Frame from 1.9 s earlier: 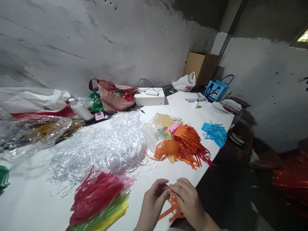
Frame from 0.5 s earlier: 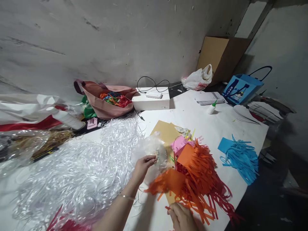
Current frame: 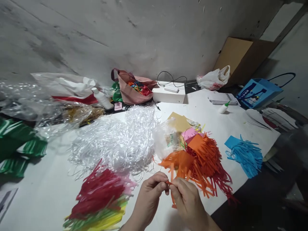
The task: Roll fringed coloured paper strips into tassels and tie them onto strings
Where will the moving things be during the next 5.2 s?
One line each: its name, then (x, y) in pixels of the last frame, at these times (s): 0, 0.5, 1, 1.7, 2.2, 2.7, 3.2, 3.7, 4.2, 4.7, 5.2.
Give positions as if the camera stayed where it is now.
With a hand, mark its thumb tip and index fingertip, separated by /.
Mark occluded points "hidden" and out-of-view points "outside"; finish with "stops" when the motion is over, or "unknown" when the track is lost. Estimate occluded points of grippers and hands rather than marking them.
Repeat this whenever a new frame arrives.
orange fringed paper tassel: (171, 189) outside outside outside outside outside outside outside (93, 169) stops
left hand: (166, 184)/(166, 182) outside outside outside outside outside outside outside (33, 216)/(30, 212) (180, 177)/(186, 163) (177, 165)/(181, 153)
right hand: (174, 186)/(170, 193) outside outside outside outside outside outside outside (181, 180)/(180, 171) (186, 173)/(183, 174) (184, 166)/(182, 165)

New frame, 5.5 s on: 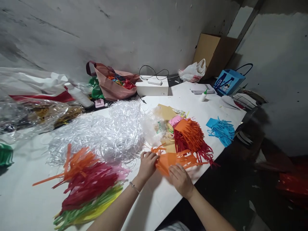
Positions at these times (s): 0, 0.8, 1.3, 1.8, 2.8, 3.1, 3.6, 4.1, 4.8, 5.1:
orange fringed paper strip: (169, 162) (167, 180) (169, 179) (168, 181) (164, 182) stops
left hand: (153, 162)/(160, 157) (154, 200)/(158, 190) (131, 186)/(133, 177) (158, 206)/(170, 190) (155, 180)/(154, 186) (156, 179)/(154, 186) (158, 187)/(163, 182) (155, 187)/(158, 186) (156, 179)/(154, 183) (156, 179)/(154, 183)
right hand: (172, 175)/(167, 172) (164, 201)/(161, 199) (167, 199)/(164, 198) (164, 204)/(160, 200) (171, 178)/(173, 182) (175, 179)/(174, 176) (166, 188)/(164, 190) (171, 186)/(170, 187) (174, 177)/(175, 180) (171, 182)/(169, 181)

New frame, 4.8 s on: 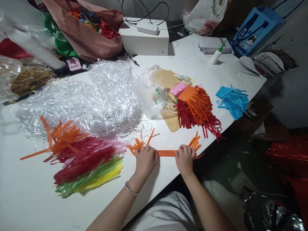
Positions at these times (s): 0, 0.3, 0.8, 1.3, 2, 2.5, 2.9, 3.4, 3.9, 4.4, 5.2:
left hand: (156, 152)/(154, 155) (156, 151)/(154, 155) (158, 157)/(161, 156) (157, 156)/(160, 156) (155, 151)/(155, 153) (158, 155)/(161, 154) (158, 154)/(160, 153) (156, 151)/(157, 153) (157, 155)/(161, 154) (162, 156)/(165, 157) (165, 151)/(164, 149)
right hand: (176, 150)/(177, 152) (173, 154)/(170, 154) (166, 157)/(166, 157) (168, 155)/(167, 157) (177, 150)/(176, 151) (165, 153)/(165, 155) (163, 153)/(163, 155) (174, 150)/(173, 152) (173, 151)/(170, 153) (169, 155)/(165, 155) (170, 151)/(163, 149)

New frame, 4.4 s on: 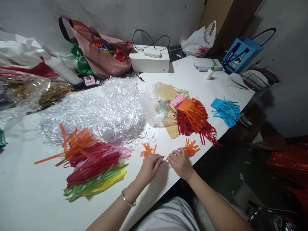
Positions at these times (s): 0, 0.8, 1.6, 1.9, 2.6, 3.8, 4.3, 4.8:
orange fringed paper strip: (166, 160) (168, 155) (173, 131) (175, 126) (167, 141) (152, 207) (126, 186) (85, 153)
left hand: (164, 160)/(166, 161) (167, 151)/(167, 151) (154, 109)/(158, 110) (158, 105)/(158, 107) (160, 135)/(165, 140) (129, 211)/(137, 211) (65, 207)/(80, 203) (25, 193)/(29, 186)
right hand: (170, 159)/(167, 160) (172, 151)/(166, 149) unknown

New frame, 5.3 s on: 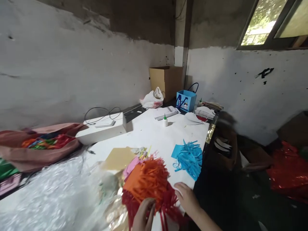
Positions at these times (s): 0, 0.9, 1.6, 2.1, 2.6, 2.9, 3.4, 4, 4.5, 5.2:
blue fringed paper strip: (188, 157) (185, 152) (186, 153) (183, 151) (174, 146) (174, 145) (168, 144) (143, 152) outside outside
right hand: (177, 191)/(171, 188) (181, 153)/(180, 152) (176, 152)/(175, 154) (175, 155)/(172, 156) (178, 157)/(176, 153) (173, 152)/(173, 149) (177, 147)/(175, 147) (177, 156)/(173, 152) outside outside

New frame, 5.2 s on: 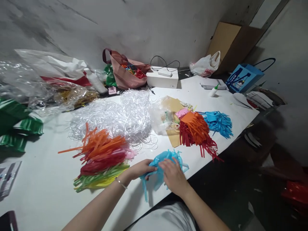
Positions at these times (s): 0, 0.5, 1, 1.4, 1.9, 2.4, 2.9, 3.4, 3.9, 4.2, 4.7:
blue fringed paper strip: (163, 167) (168, 162) (172, 165) (161, 162) (165, 161) (164, 160) (164, 161) (163, 159) (162, 159) (159, 159) (163, 160)
left hand: (158, 168)/(155, 169) (155, 167)/(150, 170) (153, 172)/(154, 165) (147, 163)/(151, 158) (157, 172)/(161, 171) (156, 170)/(160, 172) (157, 168)/(160, 170) (157, 156)/(155, 159) (158, 155)/(155, 157) (148, 153)/(151, 151) (158, 169)/(155, 173)
right hand: (168, 171)/(162, 163) (199, 167)/(197, 156) (191, 165)/(182, 155) (172, 172)/(168, 166) (168, 174)/(166, 170) (166, 173)/(165, 172) (167, 169)/(167, 170) (169, 155)/(171, 160) (166, 161)/(165, 161) (167, 162)/(166, 163) (169, 162)/(168, 163)

